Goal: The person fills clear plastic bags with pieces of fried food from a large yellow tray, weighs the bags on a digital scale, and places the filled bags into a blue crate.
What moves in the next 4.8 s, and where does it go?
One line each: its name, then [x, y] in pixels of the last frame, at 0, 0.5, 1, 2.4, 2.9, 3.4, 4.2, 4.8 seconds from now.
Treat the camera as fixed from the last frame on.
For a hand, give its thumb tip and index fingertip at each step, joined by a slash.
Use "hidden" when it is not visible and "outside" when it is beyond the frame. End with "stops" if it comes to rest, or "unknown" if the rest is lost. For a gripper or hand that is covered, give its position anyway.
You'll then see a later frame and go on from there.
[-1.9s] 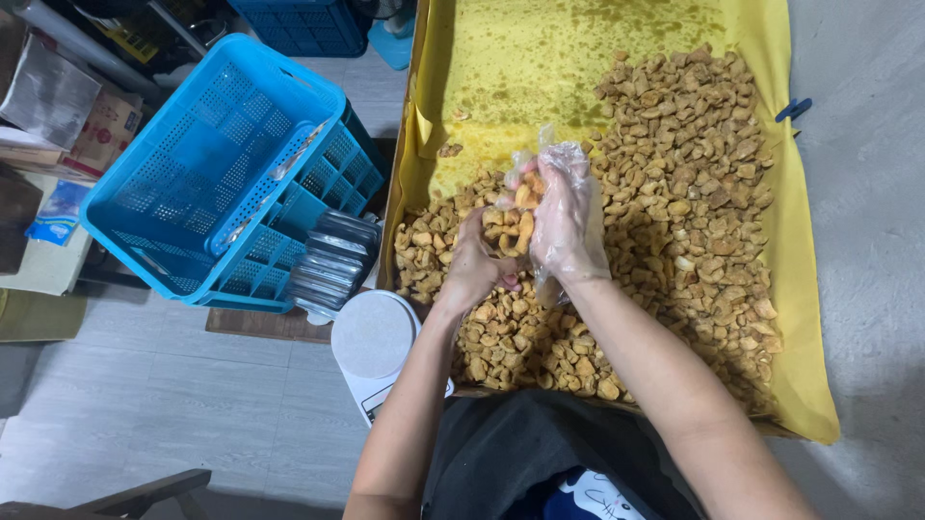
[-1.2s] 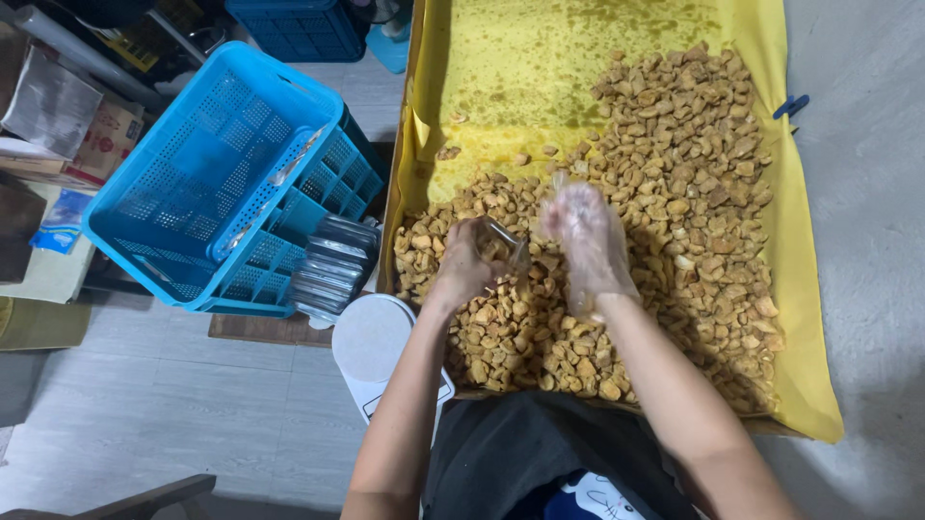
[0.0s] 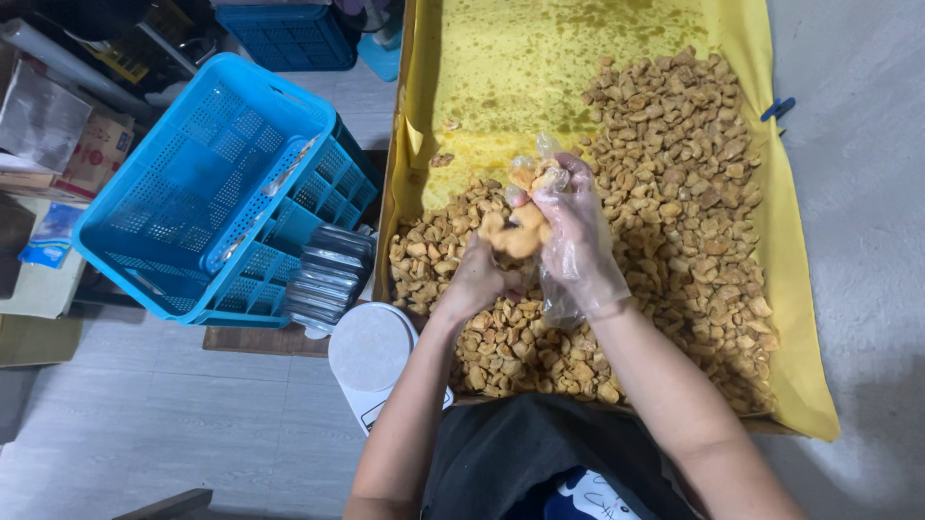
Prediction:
clear plastic pouch: [512, 256] [516, 254] [502, 256] [502, 257] [472, 254] [471, 262] [492, 262] [347, 322]
left hand: [532, 282]/[520, 235] [514, 275]/[502, 220] [495, 271]/[489, 219] [496, 271]/[499, 221] [461, 265]/[462, 217] [462, 275]/[456, 227] [478, 278]/[480, 228] [334, 340]/[314, 296]
right hand: [540, 192]/[541, 151] [554, 202]/[553, 180] [533, 353]/[531, 328] [545, 265]/[523, 263] [534, 257]/[528, 247] [535, 311]/[509, 295] [531, 220]/[522, 193] [500, 244]/[492, 235]

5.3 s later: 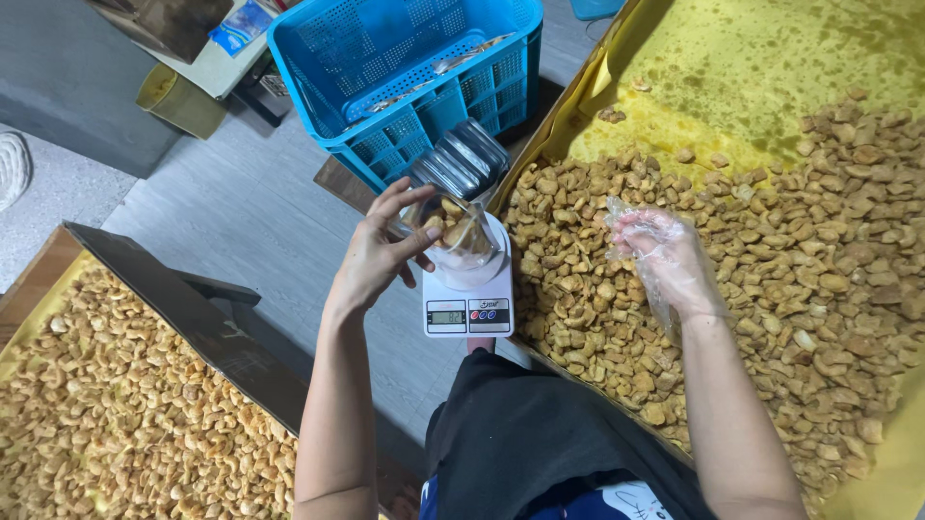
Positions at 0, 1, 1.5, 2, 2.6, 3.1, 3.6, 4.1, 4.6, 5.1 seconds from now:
clear plastic pouch: [458, 235] [457, 226] [455, 235] [466, 247] [467, 199] [617, 158] [707, 174] [702, 204] [694, 231] [680, 243]
left hand: [437, 232]/[430, 191] [431, 223]/[402, 166] [479, 266]/[405, 198] [475, 262]/[409, 190] [488, 232]/[426, 176] [631, 189]/[550, 85] [713, 216]/[669, 110] [718, 217]/[682, 127] [714, 152]/[735, 154] [697, 195]/[673, 164]
right hand: [625, 236]/[620, 225] [605, 223]/[600, 209] [482, 218]/[486, 213] [479, 253]/[461, 229] [611, 207]/[630, 179] [654, 250]/[632, 225] [702, 284]/[687, 255] [690, 297]/[678, 271] [691, 313]/[682, 286] [685, 316]/[676, 312]

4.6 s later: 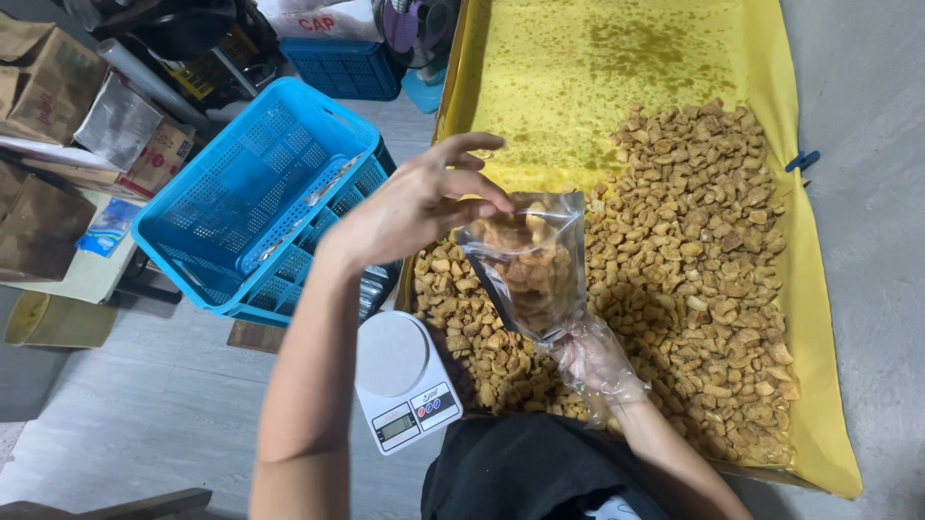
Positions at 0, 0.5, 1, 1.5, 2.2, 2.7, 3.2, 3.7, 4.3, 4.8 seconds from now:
clear plastic pouch: [530, 267] [526, 280] [532, 247] [503, 335] [494, 382] [499, 378] [499, 378] [494, 378] [491, 386] [493, 388]
left hand: [489, 218]/[507, 213] [496, 250]/[476, 233] [532, 215]/[516, 209] [499, 279]/[481, 276] [476, 344]/[499, 299] [486, 328]/[482, 304] [490, 331]/[496, 308] [487, 327]/[508, 295] [479, 304]/[480, 298] [458, 335]/[460, 324]
right hand: [575, 326]/[560, 307] [572, 331]/[565, 330] [567, 317]/[556, 314] [597, 297]/[549, 267] [497, 306]/[486, 299] [502, 304]/[490, 308] [515, 307]/[495, 305] [517, 302]/[498, 309] [529, 310]/[485, 291] [550, 325]/[487, 308]

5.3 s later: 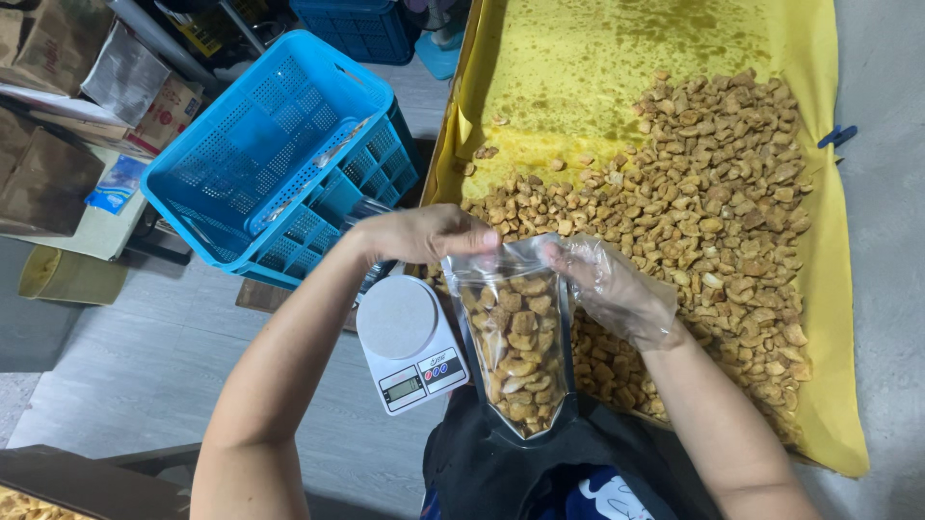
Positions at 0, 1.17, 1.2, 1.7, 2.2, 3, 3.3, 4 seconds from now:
clear plastic pouch: [515, 338] [514, 334] [514, 336] [509, 335] [494, 339] [458, 314] [341, 228] [228, 159]
left hand: [498, 246]/[492, 269] [519, 257]/[518, 251] [522, 258]/[520, 252] [461, 279]/[461, 269] [453, 293]/[443, 288] [414, 271]/[427, 268] [313, 203]/[325, 192] [212, 160]/[216, 144]
right hand: [545, 252]/[515, 260] [528, 260]/[525, 264] [526, 260]/[524, 266] [520, 265]/[524, 268] [500, 270]/[499, 270] [451, 256]/[455, 255] [350, 181]/[341, 179] [237, 135]/[222, 131]

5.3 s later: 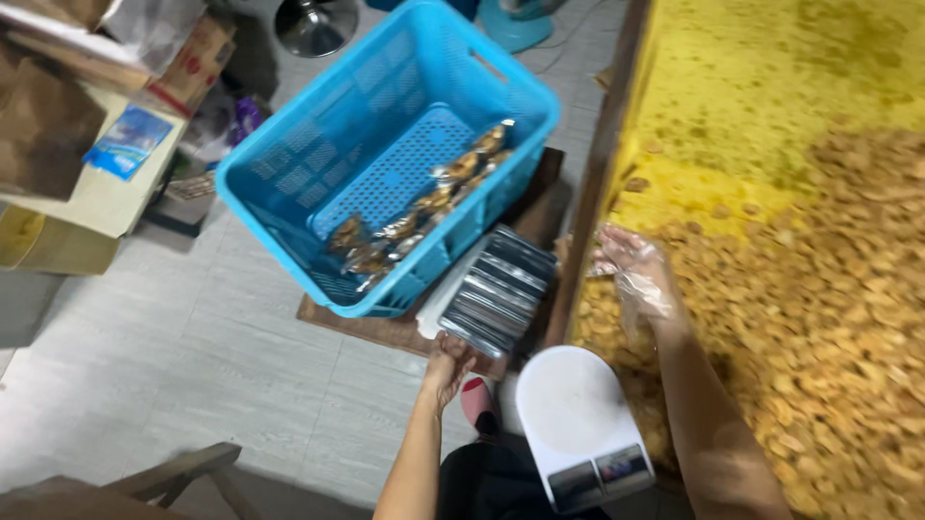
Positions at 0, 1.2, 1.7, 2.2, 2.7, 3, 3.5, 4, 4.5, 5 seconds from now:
clear plastic pouch: hidden [733, 372] [789, 338] [856, 363] [852, 376] [875, 368] [844, 384] [820, 385] [855, 377] [917, 392]
left hand: [457, 344]/[452, 329] [744, 418]/[734, 413] [787, 402]/[798, 391] [853, 405]/[856, 392] [810, 383]/[839, 329] [810, 412]/[804, 349] [719, 359]/[708, 337] [721, 338]/[716, 346] [745, 329]/[723, 314] [741, 328]/[734, 337]
right hand: [608, 246]/[605, 230] [779, 431]/[785, 449] [801, 385]/[799, 410] [851, 400]/[840, 402] [852, 394]/[840, 395] outside/[891, 403] outside outside/[919, 444] outside outside

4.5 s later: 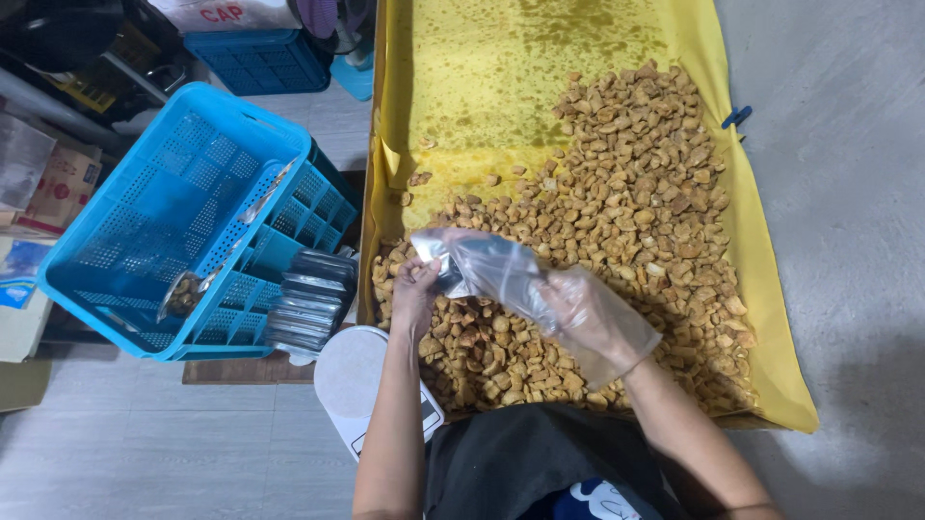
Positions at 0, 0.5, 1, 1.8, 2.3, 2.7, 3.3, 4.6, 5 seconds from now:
clear plastic pouch: [484, 269] [515, 265] [491, 266] [458, 267] [465, 268] [509, 264] [537, 248] [477, 257] [506, 261]
handful of fried food pieces: hidden hidden hidden hidden hidden [584, 239] [557, 230] hidden hidden
left hand: [435, 260]/[429, 255] [440, 261]/[444, 271] [475, 285]/[484, 276] [432, 290]/[433, 248] [446, 290]/[450, 243] [501, 292]/[498, 227] [556, 275]/[520, 215] [475, 276]/[450, 220] [511, 281]/[485, 226]
right hand: [534, 291]/[526, 299] [584, 268]/[571, 273] [504, 284]/[498, 252] [525, 267]/[547, 222] [542, 297]/[535, 281] [605, 217]/[577, 193] [569, 197]/[542, 192] [553, 343]/[540, 323] [576, 213]/[547, 180]

